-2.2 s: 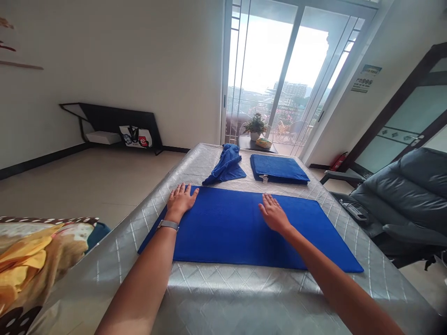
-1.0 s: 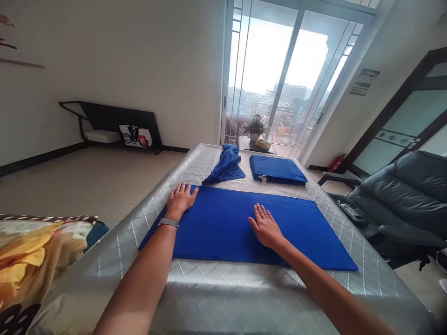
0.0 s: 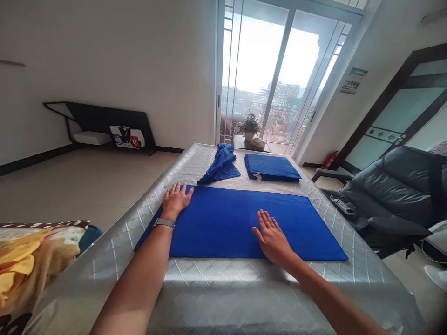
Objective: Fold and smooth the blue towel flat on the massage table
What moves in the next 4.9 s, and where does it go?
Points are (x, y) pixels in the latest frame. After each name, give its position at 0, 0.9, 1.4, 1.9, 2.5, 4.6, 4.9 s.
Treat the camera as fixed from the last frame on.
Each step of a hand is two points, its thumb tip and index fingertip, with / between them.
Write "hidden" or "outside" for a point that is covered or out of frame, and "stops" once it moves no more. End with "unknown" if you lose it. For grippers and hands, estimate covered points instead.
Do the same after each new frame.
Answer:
blue towel with white tag: (243, 223) (243, 224) (242, 224) (245, 228) (238, 230) (246, 227) (232, 225)
left hand: (192, 189)/(184, 184) (192, 189)/(184, 183) (191, 190)/(184, 184) (190, 190)/(183, 184) (232, 198)/(228, 193) (295, 251)/(295, 252) (223, 241)/(221, 248)
right hand: (256, 228)/(260, 213) (310, 227)/(312, 217) (251, 200)/(253, 193) (302, 202)/(303, 197) (307, 198)/(301, 196) unknown

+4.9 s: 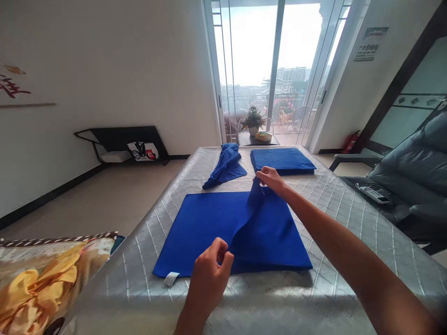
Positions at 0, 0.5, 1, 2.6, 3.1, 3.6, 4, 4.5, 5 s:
blue towel with white tag: (237, 231) (217, 234) (218, 232) hidden hidden hidden hidden hidden hidden
left hand: (227, 251)/(226, 258) (152, 267)/(153, 276) (153, 267)/(154, 270) unknown
right hand: (255, 174)/(259, 177) (189, 188)/(187, 190) (188, 195)/(186, 195) unknown

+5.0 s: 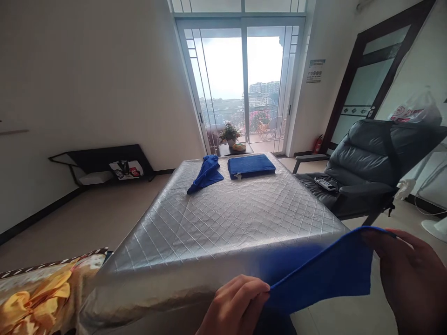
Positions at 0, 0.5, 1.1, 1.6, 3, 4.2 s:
blue towel with white tag: (328, 274) (256, 201) (243, 213) (243, 210) (234, 191) (234, 205)
left hand: (261, 296)/(272, 291) (226, 224)/(232, 221) (207, 236)/(212, 232) (209, 233)/(211, 230) (198, 204)/(199, 206) (201, 228)/(204, 226)
right hand: (368, 231)/(383, 228) (239, 163)/(237, 157) (283, 231)/(279, 232) (282, 228)/(279, 229) (268, 199)/(266, 200) (259, 210)/(258, 205)

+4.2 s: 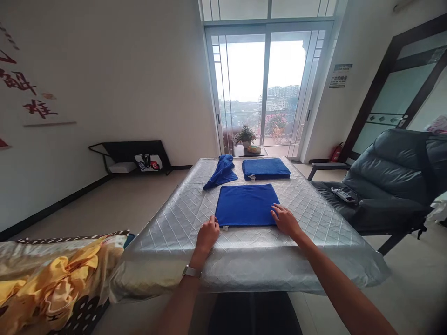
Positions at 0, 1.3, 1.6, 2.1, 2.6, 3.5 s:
left hand: (215, 223)/(218, 222) (248, 216)/(240, 208) (233, 221)/(223, 211) (231, 225)/(220, 214) (228, 224)/(221, 214) (277, 208)/(271, 200)
right hand: (273, 212)/(271, 208) (271, 216)/(274, 207) (271, 216)/(273, 207) (271, 217)/(275, 208) (269, 206)/(271, 198) (270, 207)/(271, 199)

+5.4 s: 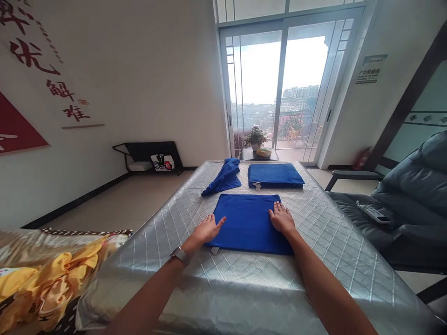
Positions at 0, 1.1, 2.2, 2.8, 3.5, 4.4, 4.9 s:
left hand: (226, 218)/(216, 212) (232, 207)/(222, 202) (229, 208)/(219, 203) (275, 200)/(271, 195) (233, 199)/(225, 194) stops

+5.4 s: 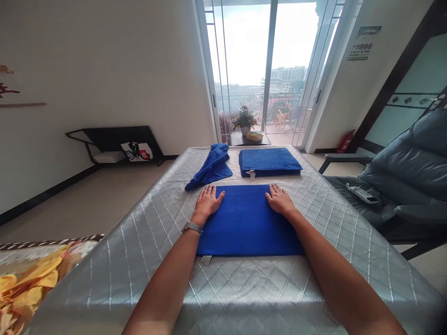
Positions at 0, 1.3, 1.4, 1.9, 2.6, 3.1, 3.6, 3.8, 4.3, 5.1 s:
left hand: (223, 193)/(214, 187) (276, 187)/(268, 186) (272, 188)/(264, 186) (235, 191)/(226, 186) (228, 192)/(217, 186) (228, 191)/(218, 186) (228, 191)/(218, 186) (227, 191)/(217, 185) (284, 213)/(278, 198) (243, 207)/(233, 198)

